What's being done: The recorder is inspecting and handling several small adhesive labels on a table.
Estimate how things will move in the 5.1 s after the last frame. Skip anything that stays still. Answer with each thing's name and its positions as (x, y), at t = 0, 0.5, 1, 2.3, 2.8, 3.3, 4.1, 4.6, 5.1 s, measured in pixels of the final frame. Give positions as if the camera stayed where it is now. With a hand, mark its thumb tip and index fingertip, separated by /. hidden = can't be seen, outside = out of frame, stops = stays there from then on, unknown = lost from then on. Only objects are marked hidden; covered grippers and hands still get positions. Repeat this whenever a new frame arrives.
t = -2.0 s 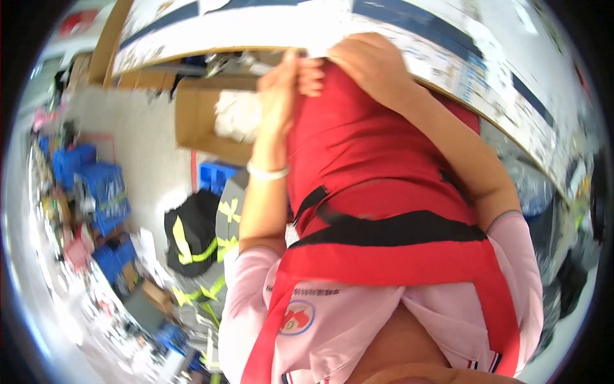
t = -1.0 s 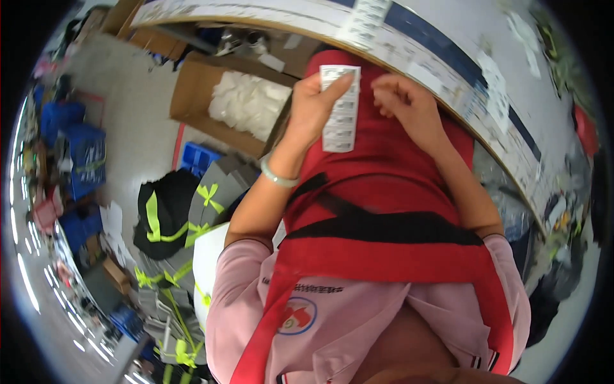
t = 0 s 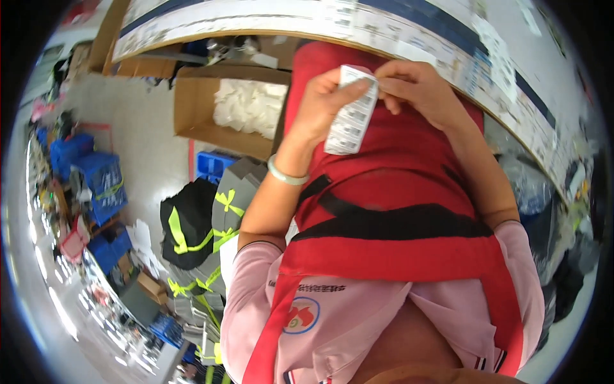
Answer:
white barcode label strip: (352, 110) (359, 115) (380, 115) (355, 109) (350, 109) (345, 108) (364, 101) (371, 99) (364, 111)
small barcode sticker: (359, 76) (369, 87) (395, 73) (411, 50) (408, 50) (494, 70) hidden hidden hidden
small barcode sticker: hidden hidden hidden (366, 82) (361, 80) (356, 79) (375, 75) (379, 78) (375, 91)
left hand: (364, 83)/(372, 78) (372, 92)/(375, 88) (385, 83)/(388, 82) (352, 78)/(358, 78) unknown
right hand: (383, 83)/(374, 85) (381, 100)/(373, 107) (411, 74)/(405, 76) (426, 53)/(426, 60) (423, 53)/(423, 61) (500, 73)/(499, 77) (457, 66)/(452, 60) (400, 74)/(393, 73) (393, 96)/(392, 92)

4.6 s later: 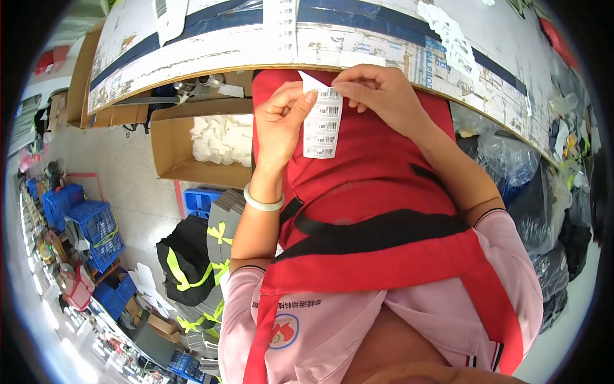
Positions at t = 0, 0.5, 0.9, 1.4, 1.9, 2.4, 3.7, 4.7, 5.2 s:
white barcode label strip: (321, 117) (322, 128) (319, 128) (318, 129) (319, 129) (318, 129) (317, 121) (325, 126) (325, 125)
small barcode sticker: (324, 95) (326, 108) (365, 60) (356, 58) (355, 59) (355, 56) hidden hidden hidden
small barcode sticker: hidden hidden (322, 111) (321, 112) (321, 112) (320, 112) (318, 113) (360, 57) (356, 56)
left hand: (312, 97)/(317, 92) (306, 88)/(317, 96) (304, 88)/(315, 93) (304, 88)/(315, 93) (304, 89)/(315, 93) (304, 89)/(315, 93) (303, 94)/(305, 79) (311, 90)/(325, 100) (311, 91)/(325, 100)
right hand: (344, 86)/(338, 86) (344, 108)/(342, 104) (384, 60)/(382, 64) (372, 54)/(372, 61) (370, 55)/(372, 62) (371, 56)/(372, 63) (330, 124)/(332, 128) (375, 53)/(376, 61) (371, 54)/(372, 62)

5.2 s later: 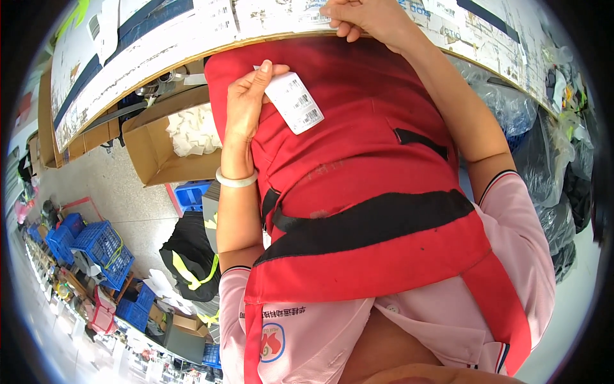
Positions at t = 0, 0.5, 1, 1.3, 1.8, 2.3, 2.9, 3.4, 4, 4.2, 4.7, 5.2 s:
white barcode label strip: (292, 99) (291, 99) (286, 96) (287, 94) (281, 87) (295, 94) (293, 94) (293, 93) (292, 93) (292, 92) (287, 92) (293, 87)
small barcode sticker: (312, 14) (309, 15) outside (433, 6) hidden hidden hidden hidden hidden hidden hidden hidden
small barcode sticker: hidden hidden hidden hidden (283, 78) (312, 30) (311, 15) (311, 13) (309, 14) (309, 14) (363, 10) (435, 7)
left hand: (267, 64)/(286, 70) (266, 64)/(285, 69) (261, 74)/(272, 62) (270, 81)/(276, 69) (290, 88)/(288, 71) (267, 68)/(289, 76) (277, 71)/(291, 75) unknown
right hand: (329, 9)/(333, 17) (326, 10)/(330, 19) outside/(442, 6) (447, 8)/(457, 12) (304, 84)/(305, 87) (330, 24)/(326, 29) (330, 9)/(332, 18) (330, 9)/(332, 17) (327, 9)/(331, 18) (327, 9)/(329, 18) (382, 4)/(381, 11) (445, 9)/(459, 4)

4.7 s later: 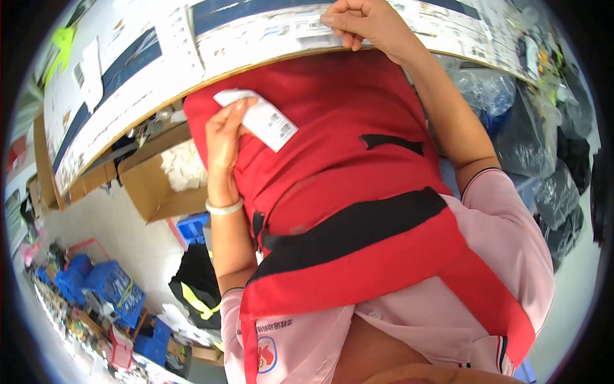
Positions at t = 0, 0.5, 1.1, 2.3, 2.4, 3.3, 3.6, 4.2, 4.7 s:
white barcode label strip: (261, 118) (264, 113) (252, 107) (261, 118) (261, 118) (262, 117) (255, 122) (247, 105) (235, 100)
small barcode sticker: (313, 27) (387, 6) hidden hidden hidden hidden hidden hidden hidden
small barcode sticker: (270, 123) (274, 119) (257, 111) (269, 41) (269, 41) (273, 40) outside hidden hidden
small barcode sticker: (281, 135) (286, 130) (275, 122) (279, 136) (279, 136) (281, 134) (274, 140) (273, 122) (257, 106)
left hand: (240, 105)/(252, 100) (256, 112)/(257, 99) (267, 117)/(266, 106) (250, 104)/(264, 107) (250, 105)/(264, 107) (253, 104)/(264, 105) (234, 109)/(255, 109) (256, 109)/(258, 101) (251, 110)/(260, 102)
right hand: (329, 17)/(331, 24) (397, 5)/outside (272, 104)/(273, 105) (285, 33)/(288, 39) (284, 33)/(288, 39) (290, 30)/(293, 38) outside/(381, 1) (285, 114)/(291, 115) (271, 106)/(274, 108)

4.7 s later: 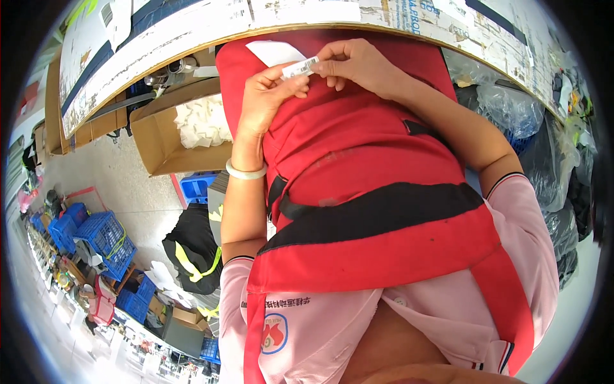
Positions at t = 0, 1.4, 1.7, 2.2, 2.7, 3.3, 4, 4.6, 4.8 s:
white barcode label strip: (278, 58) (292, 73) (294, 73) (293, 72) (279, 48) (286, 31) (272, 72) stops
small barcode sticker: (300, 68) (327, 11) (329, 12) (366, 14) (379, 16) (349, 13) (332, 5) stops
left hand: (294, 71)/(304, 66) (286, 64)/(301, 71) (286, 63)/(302, 70) (286, 64)/(301, 70) (290, 53)/(289, 33) (303, 39)/(299, 20) (280, 69)/(281, 54) (280, 67)/(284, 53) unknown
right hand: (316, 71)/(316, 74) (329, 23)/outside (333, 25)/outside (361, 25)/outside (370, 29)/outside (363, 32)/outside outside/(349, 4) (345, 4)/(346, 11) (344, 3)/(345, 11)

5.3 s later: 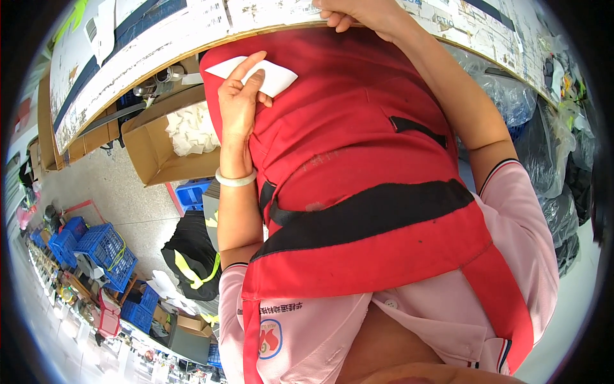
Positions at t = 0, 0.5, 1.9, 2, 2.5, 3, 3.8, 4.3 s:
white barcode label strip: (209, 14) (209, 14) (209, 14) (209, 14) (202, 9) (199, 13) (206, 14) (181, 15)
left hand: (263, 71)/(266, 57) (262, 70)/(265, 56) (180, 53)/(181, 50) (195, 17)/(177, 18) (197, 13)/(177, 6) (218, 36)/(210, 18) (200, 13)/(176, 5) (178, 16)/(174, 14)
right hand: (320, 1)/(324, 7) outside/(322, 7) outside outside (323, 7)/(320, 2) (305, 26)/(301, 23) (285, 54)/(280, 49) (284, 53)/(285, 50)

